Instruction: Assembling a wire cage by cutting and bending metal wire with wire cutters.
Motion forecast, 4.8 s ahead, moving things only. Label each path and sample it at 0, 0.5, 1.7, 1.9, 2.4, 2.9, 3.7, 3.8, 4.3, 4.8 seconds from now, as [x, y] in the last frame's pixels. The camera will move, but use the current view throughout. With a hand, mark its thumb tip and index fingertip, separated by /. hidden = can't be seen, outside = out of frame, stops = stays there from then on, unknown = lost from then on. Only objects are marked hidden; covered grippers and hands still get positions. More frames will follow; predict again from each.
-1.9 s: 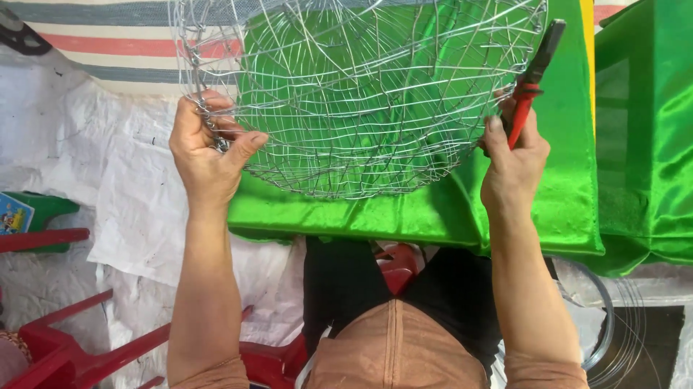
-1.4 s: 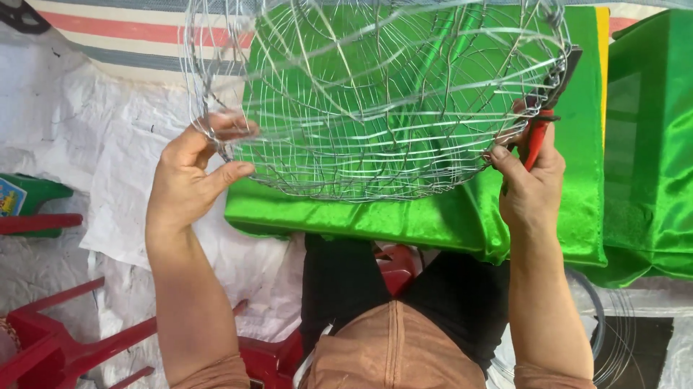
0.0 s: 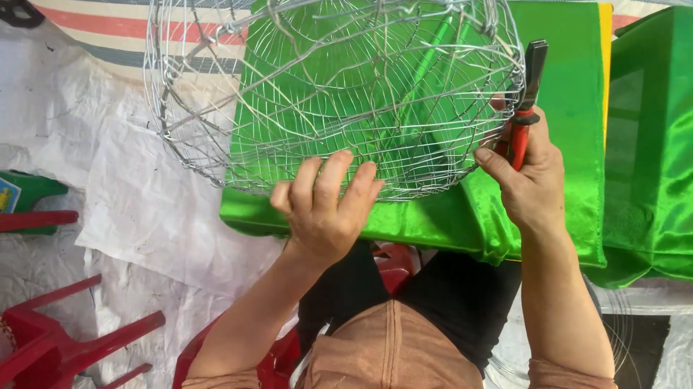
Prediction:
silver wire cage: [336, 86] [324, 88] [322, 91] [317, 91] [323, 89] [316, 87] [315, 91] [316, 90] [311, 89] [305, 84]
red and black wire cutters: [524, 115] [537, 146] [477, 176] [473, 177] [481, 180] [461, 212] [436, 210] [440, 211] [489, 210] [482, 207]
left hand: [380, 174]/[369, 170] [386, 181]/[364, 164] [383, 165]/[391, 162] [392, 177]/[389, 164] [396, 172]/[395, 162] [397, 173]/[392, 162] [406, 175]/[395, 160] [406, 178]/[395, 161] [399, 179]/[388, 159] [386, 181]/[375, 162]
right hand: [473, 151]/[489, 137] [492, 181]/[508, 149] [475, 170]/[514, 178] [473, 169]/[510, 169] [491, 178]/[513, 169] [475, 239]/[460, 215] [446, 234]/[442, 215] [450, 234]/[449, 217] [489, 237]/[488, 216] [474, 240]/[474, 212]

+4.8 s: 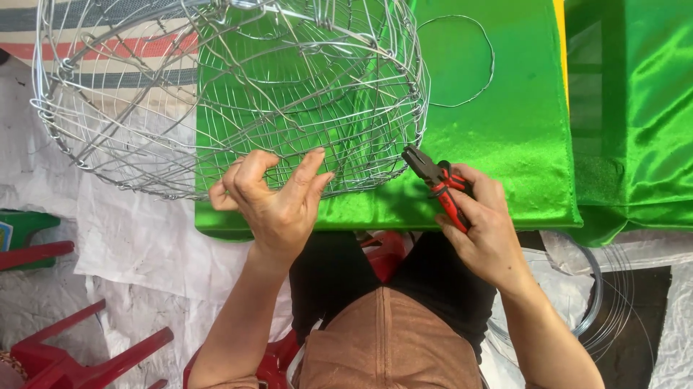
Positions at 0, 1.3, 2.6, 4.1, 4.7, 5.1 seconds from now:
red and black wire cutters: [443, 185] [429, 192] [421, 199] stops
left hand: [335, 171]/[320, 153] [399, 160]/[372, 151] [385, 158]/[356, 155] [375, 156]/[368, 157] stops
right hand: [440, 219]/[435, 191] [420, 220]/[416, 202] [411, 232]/[407, 201] [419, 218]/[409, 202] [408, 219]/[406, 191] [416, 213]/[411, 196]

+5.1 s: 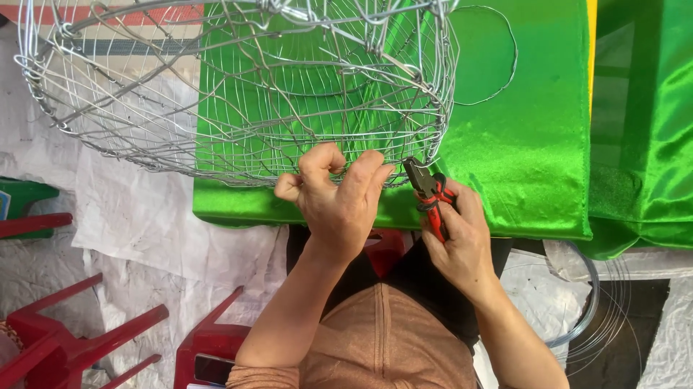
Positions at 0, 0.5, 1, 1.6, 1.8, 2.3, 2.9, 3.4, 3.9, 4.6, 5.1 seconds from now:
silver wire cage: [238, 73] [237, 77] [242, 71] [237, 77] [238, 76] [239, 79] [248, 71] [230, 81] [220, 67] [230, 68] [233, 63]
red and black wire cutters: [431, 198] [436, 198] [447, 199] [489, 174] [483, 169] [486, 161] [480, 201] [479, 200] [470, 157] [481, 178] [481, 178]
left hand: [389, 156]/[378, 156] [392, 160]/[379, 157] [398, 162]/[378, 155] [400, 164]/[372, 158] [399, 165]/[373, 158] [395, 164]/[379, 157] [401, 172]/[358, 153] [365, 196]/[319, 169] [342, 177]/[304, 137] [348, 183]/[311, 136] [353, 182]/[309, 142]
right hand: [423, 216]/[420, 199] [432, 228]/[419, 217] [437, 229]/[434, 209] [512, 164]/[512, 177] [521, 151]/[521, 163] [500, 141]/[527, 134] [485, 226]/[474, 206] [451, 224]/[455, 195] [459, 188]/[475, 166] [370, 183]/[388, 157] [372, 185]/[381, 163]

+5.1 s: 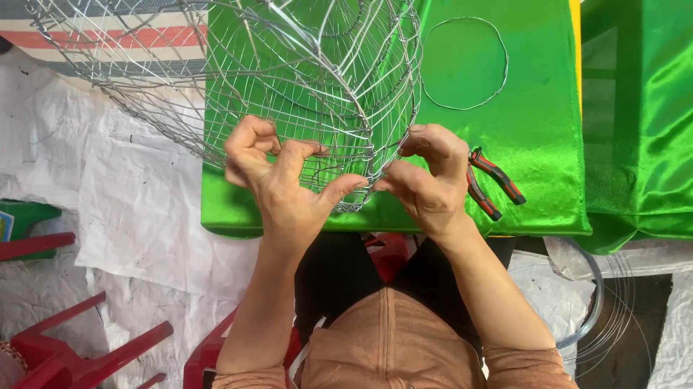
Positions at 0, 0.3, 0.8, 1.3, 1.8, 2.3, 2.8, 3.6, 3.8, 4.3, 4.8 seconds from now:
silver wire cage: [247, 78] [245, 77] [241, 73] [244, 75] [248, 71] [241, 72] [241, 79] [249, 90] [249, 93] [253, 85] [251, 83]
left hand: [363, 183]/[318, 149] [367, 179]/[325, 148] [363, 180]/[321, 156] [364, 176]/[321, 150] [365, 172]/[321, 151] [365, 178]/[321, 153] [355, 184]/[328, 151] [395, 156]/[389, 162] [389, 159]/[387, 176] [383, 161]/[386, 190] [374, 160]/[384, 195]
right hand: [379, 187]/[386, 166] [379, 186]/[394, 156] [384, 180]/[390, 164] [384, 167]/[392, 140] [383, 160]/[386, 130] [388, 180]/[389, 173] [378, 191]/[380, 169] [408, 180]/[409, 170] [417, 177]/[411, 183] [414, 178]/[417, 179] [387, 201]/[390, 190]

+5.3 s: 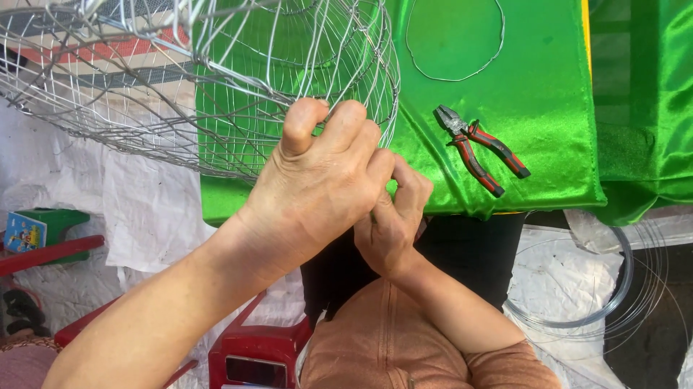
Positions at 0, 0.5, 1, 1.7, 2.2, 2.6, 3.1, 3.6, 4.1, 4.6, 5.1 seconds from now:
silver wire cage: [204, 67] [205, 67] [207, 61] [207, 67] [209, 65] [213, 72] [217, 82] [211, 91] [219, 103] stops
left hand: [344, 144]/[360, 178] [354, 156]/[363, 189] [351, 157]/[368, 180] [348, 148]/[363, 179] [350, 150]/[363, 183] [379, 145]/[395, 166] [392, 146]/[413, 149] [395, 147]/[420, 137] [385, 140]/[416, 137] [390, 142]/[416, 146] [388, 150]/[418, 148]
right hand: [364, 186]/[361, 174] [352, 181]/[370, 177] [378, 172]/[394, 158] [381, 181]/[382, 170] [378, 168]/[384, 182] [390, 173]/[409, 149] [373, 172]/[397, 134] [369, 175]/[412, 133] [369, 169]/[417, 133] [373, 167]/[405, 142] [377, 169]/[394, 154]

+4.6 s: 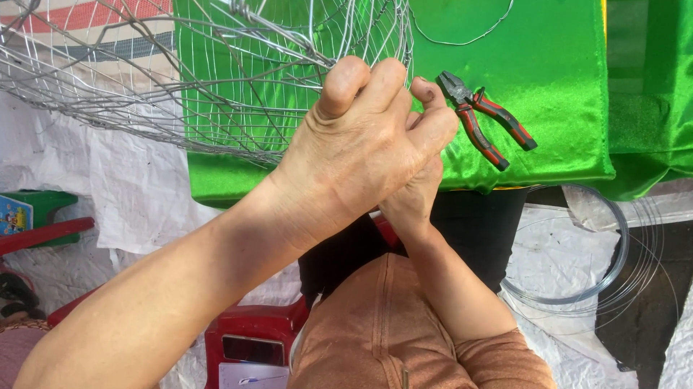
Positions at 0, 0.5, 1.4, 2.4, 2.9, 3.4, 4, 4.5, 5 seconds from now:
silver wire cage: [206, 56] [201, 54] [232, 34] [206, 14] [231, 17] outside outside outside outside
red and black wire cutters: [479, 115] [479, 115] [479, 115] [491, 106] [539, 59] [446, 116] [456, 96] [456, 96] [468, 121]
left hand: [392, 97]/[421, 102] [389, 108]/[422, 105] outside [274, 31]/outside outside outside outside outside outside
right hand: [371, 132]/[406, 104] [375, 134]/[394, 118] [409, 148]/[405, 141] [504, 140]/[515, 129] [540, 106]/[539, 80] [450, 142]/[453, 121] outside [485, 166]/[500, 111] [472, 153]/[497, 120]

